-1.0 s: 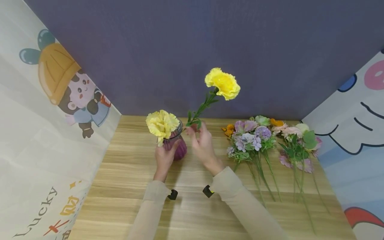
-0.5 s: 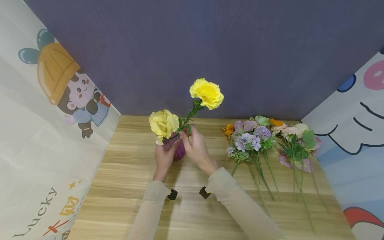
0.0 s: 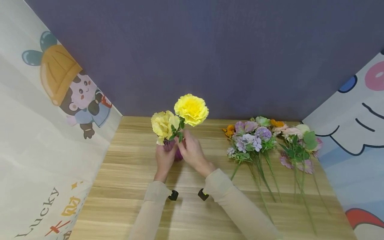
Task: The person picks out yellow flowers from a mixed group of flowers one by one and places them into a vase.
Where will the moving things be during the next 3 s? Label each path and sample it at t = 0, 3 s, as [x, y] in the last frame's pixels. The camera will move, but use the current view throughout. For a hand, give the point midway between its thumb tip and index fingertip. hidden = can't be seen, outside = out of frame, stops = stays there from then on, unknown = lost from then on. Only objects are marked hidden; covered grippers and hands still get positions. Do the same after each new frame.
bright yellow carnation: [191, 111] [149, 142]
right hand: [178, 137] [168, 140]

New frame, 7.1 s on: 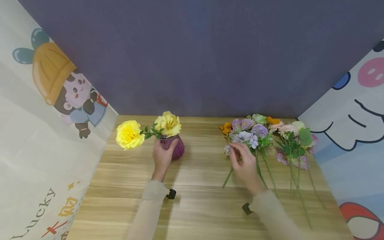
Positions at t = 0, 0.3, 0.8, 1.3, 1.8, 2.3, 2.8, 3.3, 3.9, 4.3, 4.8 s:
cream rose with pink center: [301, 132] [301, 132] [301, 132] [301, 132] [301, 132] [301, 132] [299, 129] [301, 119] [286, 108] [271, 108] [252, 109]
right hand: [233, 147] [256, 147] [284, 152] [304, 159] [307, 170] [304, 171] [307, 169] [310, 163] [301, 156] [291, 152] [280, 150]

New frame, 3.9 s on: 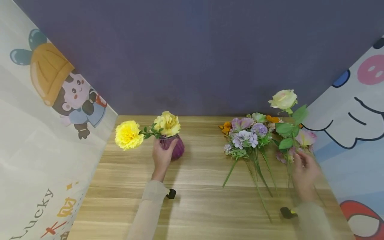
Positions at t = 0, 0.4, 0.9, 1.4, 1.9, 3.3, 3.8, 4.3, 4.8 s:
cream rose with pink center: [286, 107] [271, 107] [252, 108] [242, 101] [223, 104] [263, 81] [285, 81] [302, 74] [253, 71]
right hand: [302, 154] [291, 151] [280, 149] [267, 145] [253, 144] [224, 131] [224, 126] [220, 117] [194, 119]

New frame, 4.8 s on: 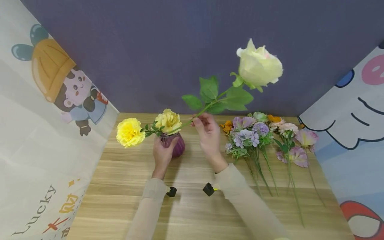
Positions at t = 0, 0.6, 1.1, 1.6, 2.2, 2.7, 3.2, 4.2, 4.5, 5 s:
cream rose with pink center: [256, 70] [201, 81] [174, 94] [165, 104] [178, 106] [187, 114] [186, 121] [180, 121] [181, 123] [171, 127]
right hand: [195, 118] [180, 124] [172, 129] [171, 129] [173, 130] [173, 133] [176, 131] [174, 135] [174, 131] [178, 131]

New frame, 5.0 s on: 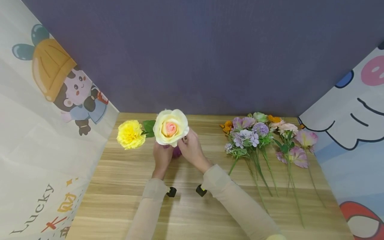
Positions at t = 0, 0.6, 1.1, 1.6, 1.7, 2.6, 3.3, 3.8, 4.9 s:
cream rose with pink center: [171, 127] [164, 126] stops
right hand: [178, 131] [174, 132] [176, 132] [177, 133] [176, 134] [181, 135] [206, 142] [224, 152] [247, 160]

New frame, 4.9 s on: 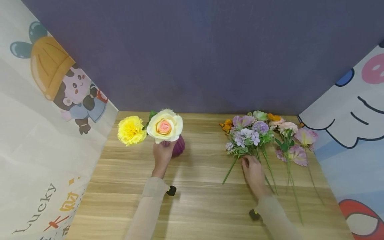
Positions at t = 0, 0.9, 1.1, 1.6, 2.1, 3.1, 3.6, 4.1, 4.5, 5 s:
orange-yellow flower sprig: [227, 125] [227, 127] [227, 127] [228, 122] [231, 115] [221, 123] [220, 126] [220, 126] [217, 127] [209, 133]
lilac flower bunch with greenery: [247, 137] [251, 138] [253, 138] [261, 134] [278, 132] [281, 134] stops
right hand: [246, 159] [255, 161] [256, 161] [255, 158] [253, 155] [248, 158] [250, 155] [250, 147] [249, 145] [243, 146]

